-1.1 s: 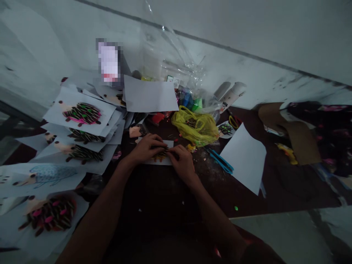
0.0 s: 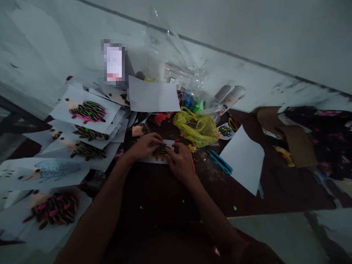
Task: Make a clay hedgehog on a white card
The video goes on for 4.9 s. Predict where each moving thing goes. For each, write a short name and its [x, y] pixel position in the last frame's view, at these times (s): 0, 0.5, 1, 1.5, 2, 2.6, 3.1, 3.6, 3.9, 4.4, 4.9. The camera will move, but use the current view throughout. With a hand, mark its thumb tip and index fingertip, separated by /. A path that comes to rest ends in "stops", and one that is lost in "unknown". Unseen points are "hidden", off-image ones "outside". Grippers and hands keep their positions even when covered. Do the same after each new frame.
left hand: [160, 145]/[165, 146] [162, 145]/[166, 142] [159, 145]/[166, 143] [159, 145]/[166, 141] [165, 155]/[168, 143] [164, 153]/[168, 143] [158, 148]/[168, 143] [163, 153]/[167, 144] stops
right hand: [166, 154]/[164, 148] [174, 151]/[169, 150] [173, 134]/[170, 135] [178, 136]/[174, 135] [175, 150]/[170, 149] [169, 157]/[165, 158] stops

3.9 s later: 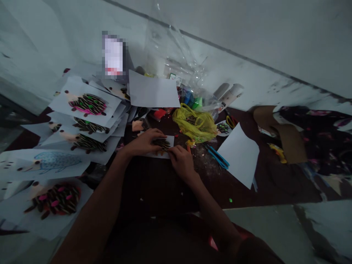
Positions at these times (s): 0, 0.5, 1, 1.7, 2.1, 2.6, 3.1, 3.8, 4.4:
left hand: [163, 147]/[167, 139] [163, 147]/[167, 140] [164, 147]/[166, 141] [161, 136]/[165, 136] [156, 129]/[162, 129] [156, 130]/[162, 129] [156, 129]/[162, 129] [156, 130]/[162, 129] [155, 134]/[163, 133]
right hand: [168, 152]/[165, 152] [168, 152]/[165, 155] [169, 151]/[164, 154] [170, 151]/[167, 143] [148, 162]/[154, 141] [147, 162]/[153, 141] [148, 162]/[153, 141] [146, 167]/[149, 145] [158, 153]/[159, 139]

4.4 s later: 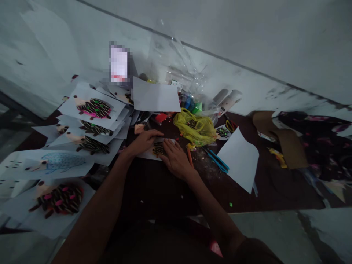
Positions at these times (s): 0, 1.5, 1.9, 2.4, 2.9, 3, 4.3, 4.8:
white card with clay hedgehog: [157, 150] [158, 150] [159, 149] [164, 154] stops
packet of red clay: [161, 118] [161, 118] [161, 118] [161, 118] [161, 118] [161, 118] [169, 132] [165, 133]
left hand: [156, 137]/[164, 136] [155, 135]/[158, 137] [154, 137]/[159, 137] [160, 140]/[165, 142] [157, 135]/[163, 136] [156, 136]/[163, 136] [175, 135]/[173, 130] [171, 134]/[170, 130]
right hand: [158, 155]/[160, 142] [180, 144]/[175, 145] [185, 144]/[180, 141] [179, 140]/[175, 139] [176, 131]/[175, 132] [170, 129]/[169, 129] [178, 132]/[175, 135] [175, 134]/[170, 134]

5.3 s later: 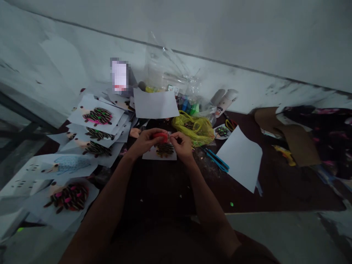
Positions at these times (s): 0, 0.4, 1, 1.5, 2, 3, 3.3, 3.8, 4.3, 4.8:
packet of red clay: [161, 137] [159, 137] [157, 137] [155, 136] [140, 146] [155, 148] [153, 148] [152, 152] [150, 153] [148, 149]
left hand: [166, 138]/[167, 133] [163, 138]/[164, 134] [166, 140]/[165, 136] [162, 136]/[160, 132] [152, 127]/[155, 133] [169, 135]/[164, 137] [166, 132]/[164, 138] [168, 137]/[162, 146] [167, 137]/[163, 147] [163, 136]/[163, 142]
right hand: [169, 136]/[169, 140] [166, 138]/[165, 138] [162, 140]/[160, 141] [168, 137]/[167, 141] [174, 134]/[174, 136] [168, 136]/[166, 133] [170, 135]/[168, 136] [163, 140]/[165, 140] [163, 139]/[163, 141] [167, 138]/[165, 139]

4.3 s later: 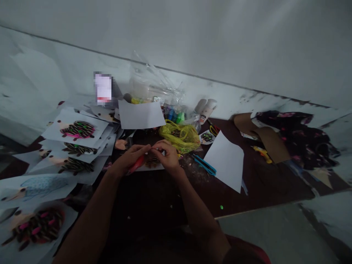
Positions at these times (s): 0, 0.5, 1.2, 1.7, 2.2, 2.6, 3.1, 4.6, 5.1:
packet of red clay: [137, 164] [134, 160] [130, 157] [130, 159] [131, 159] [131, 160] [131, 160] [144, 152] [145, 150]
left hand: [154, 145]/[150, 156] [149, 145]/[150, 151] [143, 142]/[145, 143] [143, 142]/[145, 145] [143, 144]/[146, 145] [144, 144]/[146, 146] [144, 144]/[147, 146] [148, 149]/[150, 144] [149, 151]/[150, 144]
right hand: [150, 148]/[150, 150] [154, 146]/[152, 148] [158, 148]/[155, 148] [160, 150]/[158, 151] [154, 153]/[151, 154] [152, 153]/[150, 154] [154, 154]/[149, 153] [151, 149]/[151, 150] [152, 147]/[155, 152]

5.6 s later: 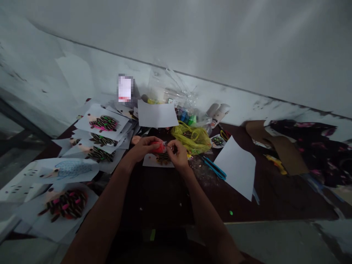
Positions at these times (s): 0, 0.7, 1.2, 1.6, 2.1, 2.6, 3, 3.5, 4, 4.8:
right hand: [167, 147]/[166, 149] [164, 150]/[161, 150] [176, 145]/[171, 147] [171, 144]/[171, 149] [171, 149]/[169, 148] [172, 150]/[169, 149] [172, 152]/[168, 150] [168, 151]/[165, 150] [169, 151]/[167, 151] [172, 152]/[165, 151]

